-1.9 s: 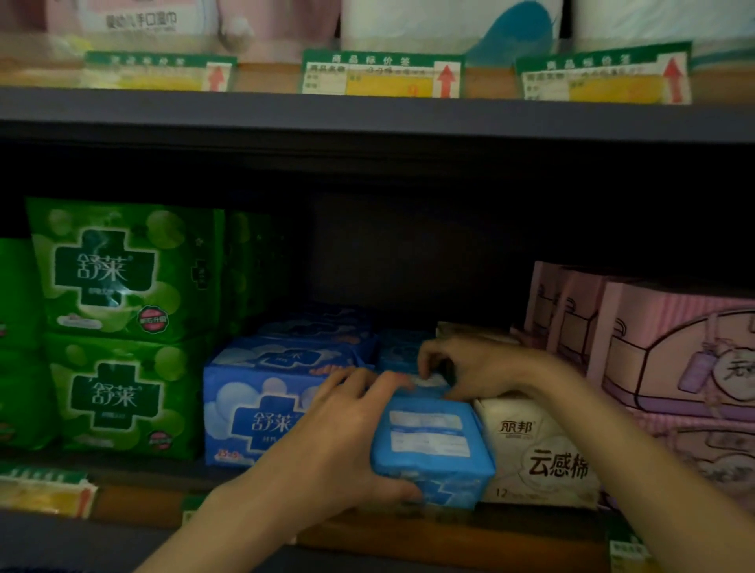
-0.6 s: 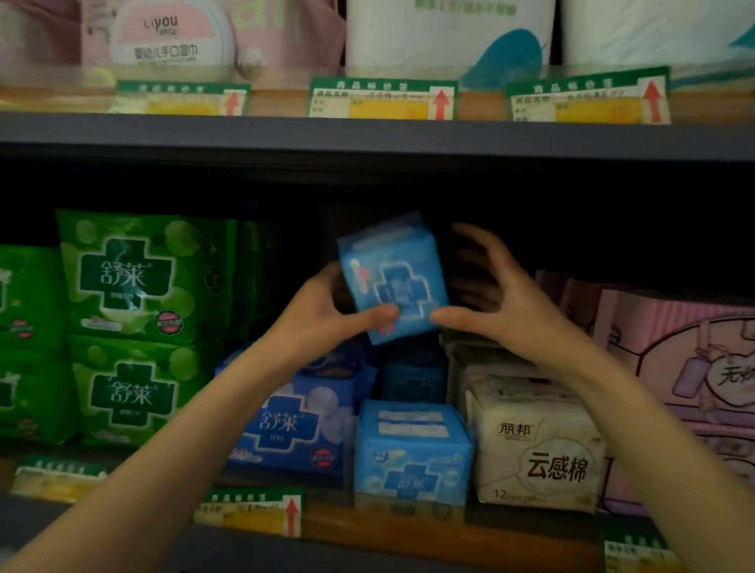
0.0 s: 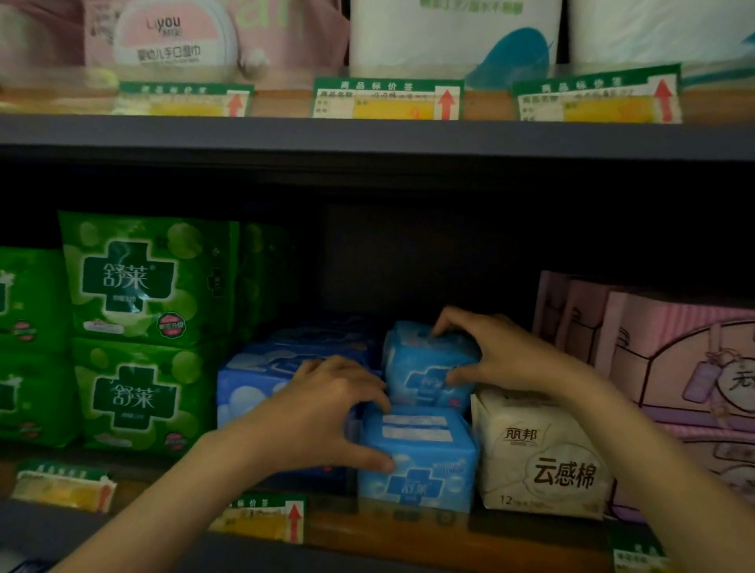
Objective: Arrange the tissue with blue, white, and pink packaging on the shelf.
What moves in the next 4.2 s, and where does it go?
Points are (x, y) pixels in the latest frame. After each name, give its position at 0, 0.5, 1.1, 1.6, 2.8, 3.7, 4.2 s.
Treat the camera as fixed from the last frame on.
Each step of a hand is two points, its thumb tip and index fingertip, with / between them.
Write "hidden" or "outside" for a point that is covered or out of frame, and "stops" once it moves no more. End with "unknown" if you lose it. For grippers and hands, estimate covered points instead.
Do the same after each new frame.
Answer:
light blue tissue pack: (418, 461) (415, 461) (410, 446) (418, 456) (417, 479) (450, 464) (457, 492)
light blue tissue pack: (429, 366) (418, 386) (418, 386) (418, 386) hidden hidden hidden
left hand: (400, 483)/(400, 405) (390, 480)/(385, 422) (391, 468)/(389, 398) (380, 459)/(373, 423) (414, 472)/(410, 427) (453, 449)/(456, 378) (482, 472)/(493, 374)
right hand: (438, 379)/(427, 337) (434, 473)/(426, 392) (410, 444)/(426, 392) (430, 476)/(430, 388) (428, 474)/(437, 431) (520, 447)/(504, 374) (558, 448)/(538, 368)

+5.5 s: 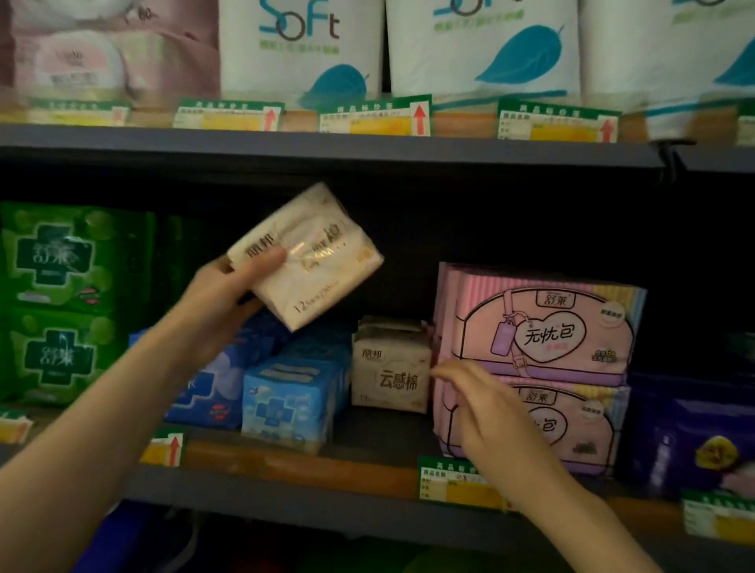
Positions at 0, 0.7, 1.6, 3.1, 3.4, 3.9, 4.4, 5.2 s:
light blue tissue pack: (287, 404) (287, 404) (299, 405) stops
cream tissue pack: (307, 256) (385, 391) (371, 398) stops
purple tissue pack: (698, 439) (698, 439) (698, 439) (698, 439) (698, 439) (708, 453) (698, 451) (723, 448)
left hand: (288, 254)/(287, 250) (352, 401)/(365, 326) (309, 407)/(310, 336) (493, 352)/(458, 276) (486, 346)/(451, 278) outside/(691, 394) (686, 424)/(671, 373) (711, 456)/(685, 376)
right hand: (455, 390)/(420, 352) (381, 412)/(368, 321) (353, 410)/(363, 339) (581, 371)/(590, 270) (690, 383)/(707, 303) outside/(731, 403) outside/(726, 381) outside/(710, 386)

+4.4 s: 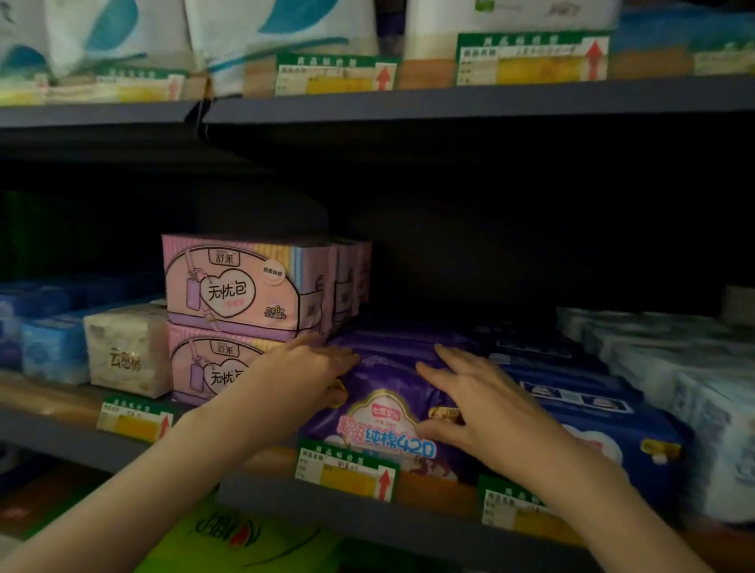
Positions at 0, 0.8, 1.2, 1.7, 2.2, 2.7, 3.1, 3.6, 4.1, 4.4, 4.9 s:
purple tissue pack: (389, 413) (374, 417) (374, 416) (364, 407) (380, 405) (381, 421) stops
dark blue tissue pack: (596, 439) (596, 439) (596, 439) (571, 443) (562, 437) (563, 445) (562, 443) (596, 459) (595, 459) (582, 450) (568, 445)
dark blue tissue pack: hidden hidden hidden hidden hidden (568, 385) (568, 385) (562, 397) (534, 380) (566, 331) (573, 318)
left hand: (355, 383)/(374, 336) (356, 413)/(389, 340) (361, 414)/(399, 343) (451, 450)/(476, 349) (456, 450)/(479, 344) (552, 455)/(561, 394) (533, 455)/(549, 408) (570, 459)/(585, 395) (564, 458)/(583, 401) (564, 454)/(566, 415) (549, 353)/(535, 275)
right hand: (402, 424)/(402, 343) (408, 416)/(399, 349) (582, 407)/(556, 367) (614, 453)/(546, 375) (589, 454)/(534, 368) (609, 472)/(563, 375) (599, 471)/(577, 404) (617, 383)/(581, 368) (537, 408)/(522, 355) (580, 325)/(596, 298) (622, 316)/(679, 252)

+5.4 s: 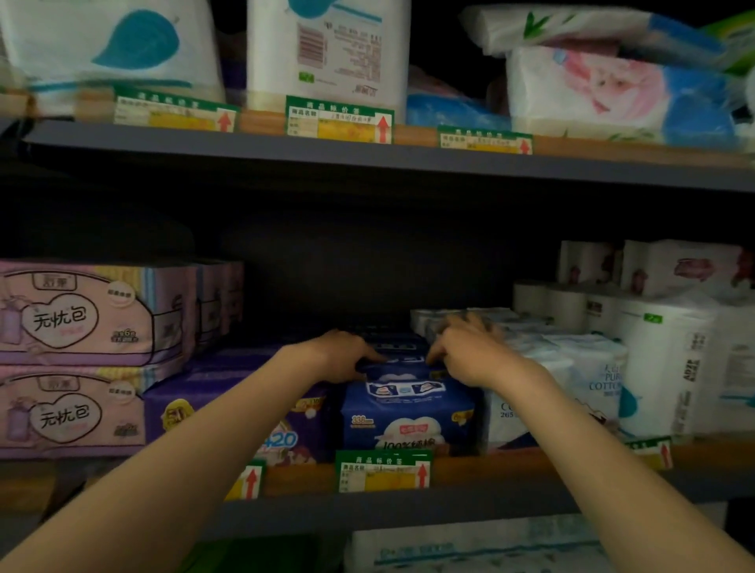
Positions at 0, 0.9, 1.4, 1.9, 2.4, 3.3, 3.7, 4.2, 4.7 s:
dark blue tissue pack: (408, 413) (399, 409) (395, 404) (395, 411) (395, 411) (391, 406) (401, 408) stops
white Pure Cotton pack: (525, 399) (525, 399) (525, 399) (525, 399) (525, 399) (494, 394) (513, 399) (497, 400) (505, 397)
white Pure Cotton pack: (593, 380) (593, 380) (593, 380) (593, 380) (593, 380) (593, 380) (584, 390) (557, 391) (560, 388)
left hand: (368, 374)/(389, 351) (362, 396)/(368, 345) (229, 440)/(265, 354) (280, 412)/(292, 351) (263, 411)/(277, 344) (429, 424)/(429, 352) (519, 392)/(503, 307) (527, 392)/(501, 331) (535, 386)/(506, 324)
right hand: (442, 353)/(418, 350) (386, 411)/(393, 349) (347, 412)/(348, 351) (284, 431)/(303, 353) (303, 416)/(313, 344) (488, 413)/(484, 334) (553, 387)/(531, 302) (590, 404)/(539, 336) (587, 412)/(543, 343)

